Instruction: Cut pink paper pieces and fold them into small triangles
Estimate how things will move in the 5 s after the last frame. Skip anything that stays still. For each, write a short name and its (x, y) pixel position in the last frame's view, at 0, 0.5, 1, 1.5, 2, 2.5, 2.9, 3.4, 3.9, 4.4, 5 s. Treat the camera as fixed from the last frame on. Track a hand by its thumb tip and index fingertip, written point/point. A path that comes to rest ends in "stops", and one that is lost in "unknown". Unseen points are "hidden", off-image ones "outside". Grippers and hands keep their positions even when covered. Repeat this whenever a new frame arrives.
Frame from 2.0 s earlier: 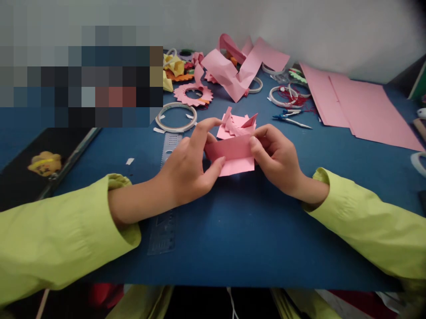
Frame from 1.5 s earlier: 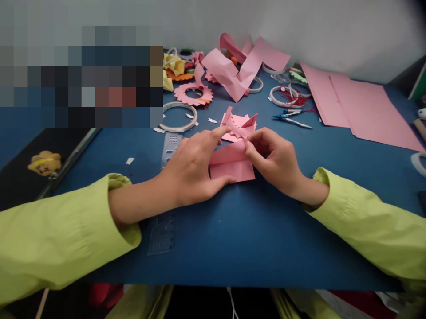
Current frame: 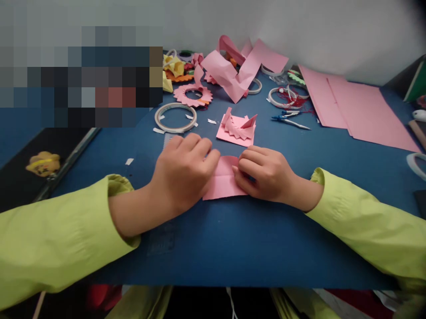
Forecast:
left hand: (216, 160)/(213, 157) (207, 165)/(207, 174) (207, 163)/(205, 177) (213, 173)/(211, 173) (212, 171)/(213, 168) (219, 179)/(221, 172) (212, 185)/(210, 187) (220, 183)/(218, 181) (218, 186)/(215, 189) (209, 170)/(214, 176) (220, 169)/(216, 174)
right hand: (236, 170)/(242, 177) (241, 163)/(242, 169) (239, 160)/(239, 161) (229, 174)/(225, 165) (228, 175)/(224, 166) (233, 171)/(226, 164) (233, 172)/(228, 167) (231, 176)/(230, 173) (232, 173)/(223, 161) stops

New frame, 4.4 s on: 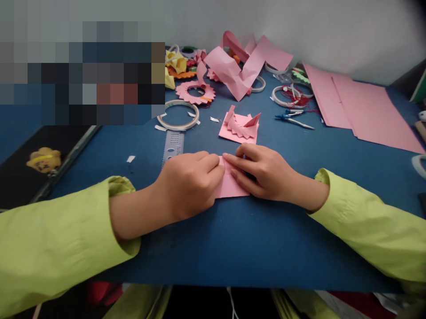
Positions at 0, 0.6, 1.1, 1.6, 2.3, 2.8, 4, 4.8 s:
left hand: (211, 169)/(216, 175) (223, 168)/(218, 173) (217, 169)/(219, 173) (218, 170)/(222, 172) (220, 170)/(216, 178) (215, 166)/(205, 171) (214, 179)/(221, 173) (213, 176)/(225, 161)
right hand: (235, 172)/(224, 160) (236, 172)/(227, 163) (236, 174)/(226, 164) (236, 177)/(226, 166) (233, 177)/(238, 174) (236, 179)/(252, 186) (235, 179)/(251, 186) (232, 174)/(241, 175)

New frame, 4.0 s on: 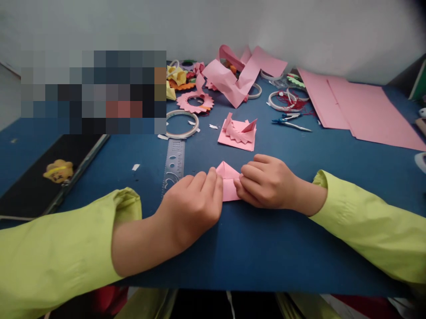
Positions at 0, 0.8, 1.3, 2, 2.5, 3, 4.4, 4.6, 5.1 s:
left hand: (213, 184)/(220, 178) (212, 181)/(224, 166) (215, 178)/(219, 170) (218, 182)/(226, 171) (217, 187)/(226, 172) (217, 185)/(225, 174) (215, 176)/(226, 161) (214, 174)/(225, 165) (208, 181)/(211, 183)
right hand: (234, 183)/(250, 189) (231, 179)/(241, 179) (232, 180)/(236, 176) (233, 177)/(235, 176) (234, 178)/(231, 172) (241, 181)/(229, 179) stops

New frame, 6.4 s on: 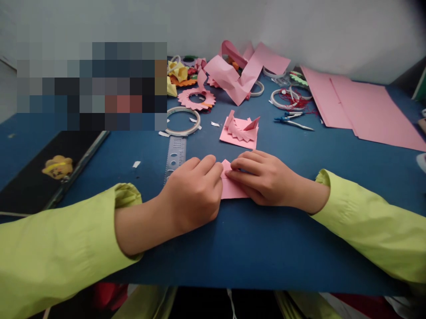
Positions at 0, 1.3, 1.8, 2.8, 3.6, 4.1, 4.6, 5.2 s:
small pink folding paper: (227, 183) (228, 182) (228, 182) (228, 183) (228, 184) (228, 182) (224, 166) (226, 169)
left hand: (219, 181)/(217, 182) (221, 178)/(220, 179) (219, 178)/(222, 174) (223, 178)/(226, 166) (225, 176)/(228, 166) (222, 178)/(221, 180) (225, 166)/(232, 165) (232, 160)/(227, 148)
right hand: (239, 180)/(228, 177) (238, 180)/(228, 177) (238, 180)/(228, 176) (238, 180)/(230, 176) (238, 180)/(230, 176) (230, 212)/(231, 179) (233, 179)/(230, 177) (240, 179)/(237, 178)

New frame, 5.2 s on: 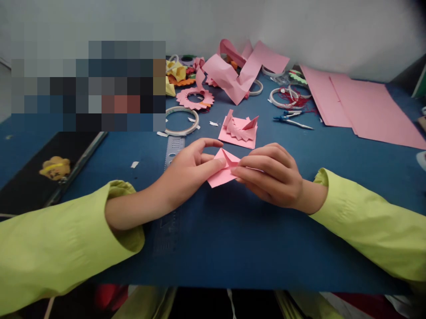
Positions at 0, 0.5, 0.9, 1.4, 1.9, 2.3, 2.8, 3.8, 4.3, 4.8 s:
small pink folding paper: (224, 168) (229, 165) (236, 165) (229, 152) (235, 166) (234, 166) (234, 165) (234, 170) stops
left hand: (230, 159)/(226, 147) (230, 166)/(233, 174) (235, 167)/(239, 173) (230, 157)/(228, 148) (234, 175)/(228, 181) (235, 173)/(228, 181) (236, 173)/(226, 190) (223, 172)/(226, 163) (232, 187)/(229, 183) (231, 187)/(226, 187)
right hand: (238, 178)/(235, 178) (235, 179)/(238, 176) (235, 175)/(241, 168) (230, 163)/(251, 166) (237, 164)/(246, 162) (238, 162)/(236, 172) (228, 184)/(240, 183) (243, 167)/(262, 176) (242, 169)/(232, 169) (236, 169)/(230, 170)

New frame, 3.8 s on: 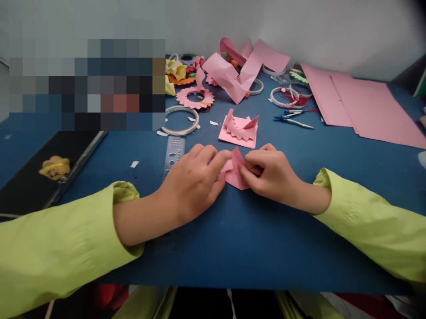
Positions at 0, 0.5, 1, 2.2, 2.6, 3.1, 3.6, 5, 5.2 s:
small pink folding paper: (234, 170) (235, 171) (232, 172) (236, 172) (241, 173) (246, 180) (246, 185) stops
left hand: (223, 172)/(227, 162) (232, 187)/(230, 183) (232, 187)/(226, 186) (243, 190)/(233, 178) (252, 191)/(235, 176) (247, 201)/(244, 193) (237, 197)/(246, 191) (232, 195)/(238, 191) (230, 198)/(247, 192)
right hand: (243, 167)/(263, 176) (243, 169)/(233, 169) (236, 169)/(231, 170) (233, 165)/(226, 151) (239, 155)/(231, 153) (271, 196)/(259, 190) (268, 199)/(260, 201) (257, 200)/(249, 190) (257, 199)/(250, 188)

